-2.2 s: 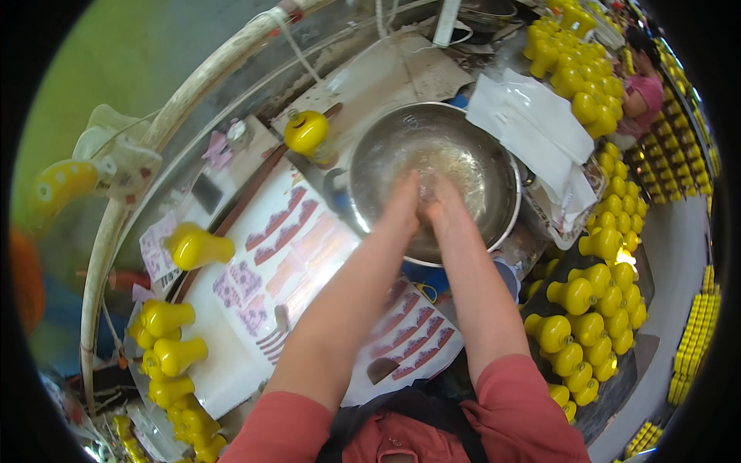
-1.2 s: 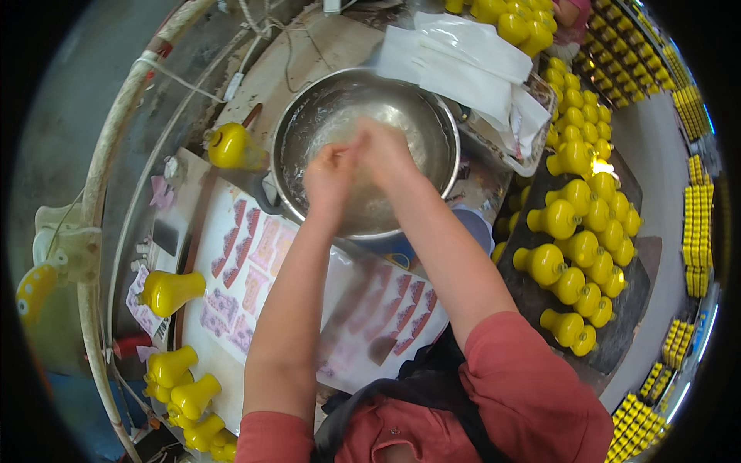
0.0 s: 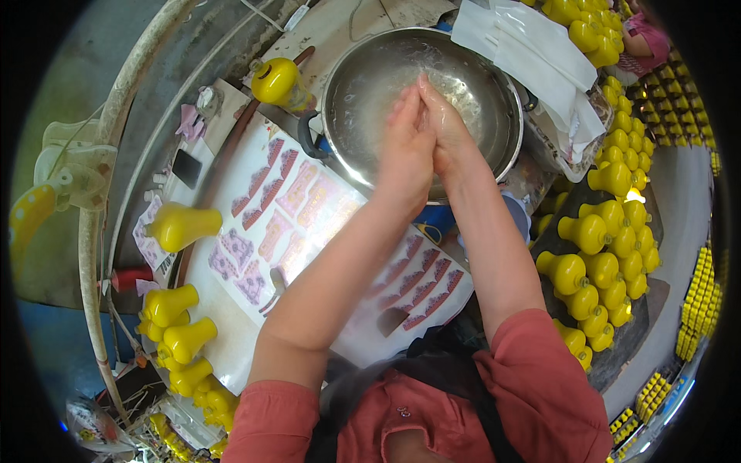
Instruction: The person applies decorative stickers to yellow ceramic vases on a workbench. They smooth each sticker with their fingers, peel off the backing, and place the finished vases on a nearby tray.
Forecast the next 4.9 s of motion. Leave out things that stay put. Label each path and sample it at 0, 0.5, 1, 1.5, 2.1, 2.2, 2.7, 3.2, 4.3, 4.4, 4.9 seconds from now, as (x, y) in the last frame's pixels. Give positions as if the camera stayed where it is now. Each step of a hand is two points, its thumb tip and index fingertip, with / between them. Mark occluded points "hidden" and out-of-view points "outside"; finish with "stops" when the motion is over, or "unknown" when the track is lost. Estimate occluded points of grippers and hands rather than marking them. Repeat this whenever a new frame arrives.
red cloth: hidden hidden hidden hidden hidden hidden hidden hidden (141, 228) (134, 245) (217, 387)
left hand: (427, 124)/(420, 92) (406, 111)/(393, 88) (396, 82)/(429, 83) (379, 194)/(373, 189) (236, 314)/(246, 316) (235, 337)/(234, 329) (239, 387)/(228, 355) (279, 385)/(272, 371) (270, 381)/(267, 368) (266, 381)/(264, 366) (203, 400)/(202, 359)
right hand: (419, 75)/(401, 94) (424, 82)/(422, 84) (403, 91)/(406, 93) (350, 192)/(367, 209) (250, 367)/(231, 332) (238, 362)/(237, 337) (228, 344)/(241, 352) (191, 217)/(193, 209) (124, 214)/(126, 201) (121, 234)/(123, 223) (203, 371)/(215, 387)

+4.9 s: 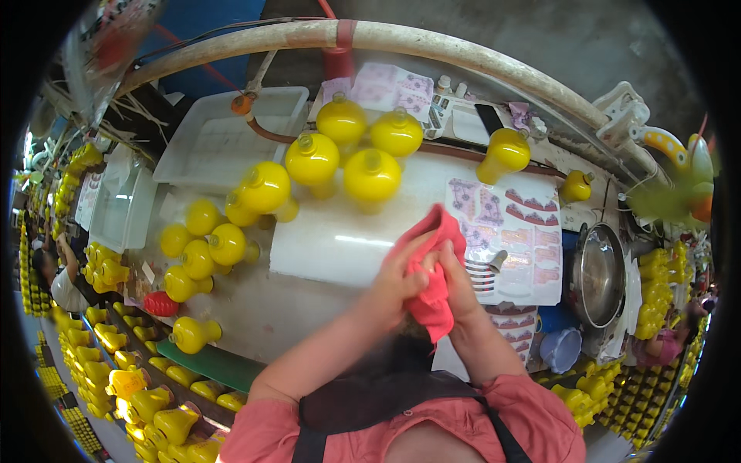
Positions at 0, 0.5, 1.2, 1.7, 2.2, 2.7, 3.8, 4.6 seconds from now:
red cloth: (431, 269) (380, 295) (307, 311) (304, 305) (298, 317) (426, 268) (356, 279) (440, 227)
left hand: (418, 263)/(433, 229) (349, 263)/(395, 254) (266, 293)/(291, 266) (268, 282)/(292, 263) (290, 284)/(305, 268) (366, 288)/(363, 259) (376, 263)/(366, 243) (404, 293)/(420, 267)
right hand: (436, 240)/(419, 264) (375, 326)/(379, 266) (296, 279)/(263, 263) (245, 291)/(237, 245) (277, 290)/(275, 290) (398, 255)/(379, 252) (374, 309)/(356, 277) (449, 224)/(441, 210)

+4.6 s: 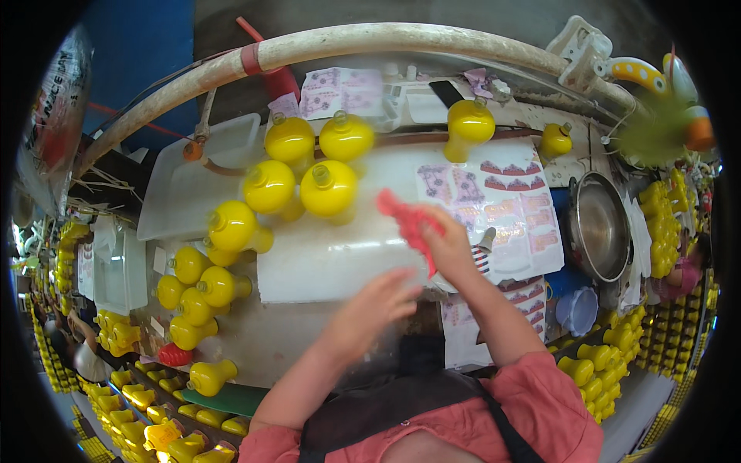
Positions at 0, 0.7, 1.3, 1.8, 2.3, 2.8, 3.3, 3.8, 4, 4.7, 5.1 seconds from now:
red cloth: (412, 225) (376, 103) (384, 104) stops
left hand: (383, 305)/(398, 272) (331, 361)/(332, 350) (366, 388)/(366, 376) (339, 407)/(339, 398) (340, 401)/(339, 392) (337, 396)/(332, 384) (332, 387)/(328, 376) (332, 371)/(331, 359) (325, 364)/(321, 350) (354, 388)/(348, 377) (359, 385)/(351, 374)
right hand: (420, 219)/(409, 206) (382, 120)/(389, 110) (468, 315)/(459, 304) (480, 401)/(480, 399) (469, 403)/(470, 401) (463, 390)/(463, 390) (470, 405)/(471, 404) (579, 295)/(574, 295) (612, 218)/(601, 212) (609, 131)/(603, 139) (612, 133)/(610, 134)

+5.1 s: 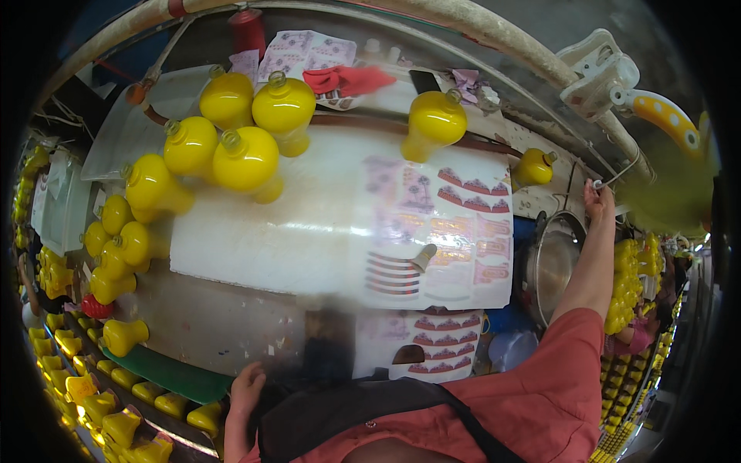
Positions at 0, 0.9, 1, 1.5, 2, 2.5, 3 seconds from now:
small white cord switch: (597, 185) (604, 206) (606, 208) (600, 209) (592, 185) stops
left hand: (263, 376)/(257, 363) (246, 366)/(243, 354) (250, 366)/(245, 354) (246, 364)/(243, 351) (250, 361)/(246, 348) (245, 371)/(240, 359) (259, 388)/(252, 377)
right hand: (599, 179)/(596, 179) (604, 193)/(601, 191) (607, 192)/(603, 191) (611, 191)/(606, 191) (602, 214)/(594, 211) (466, 114)/(473, 112) (435, 106)/(452, 94)

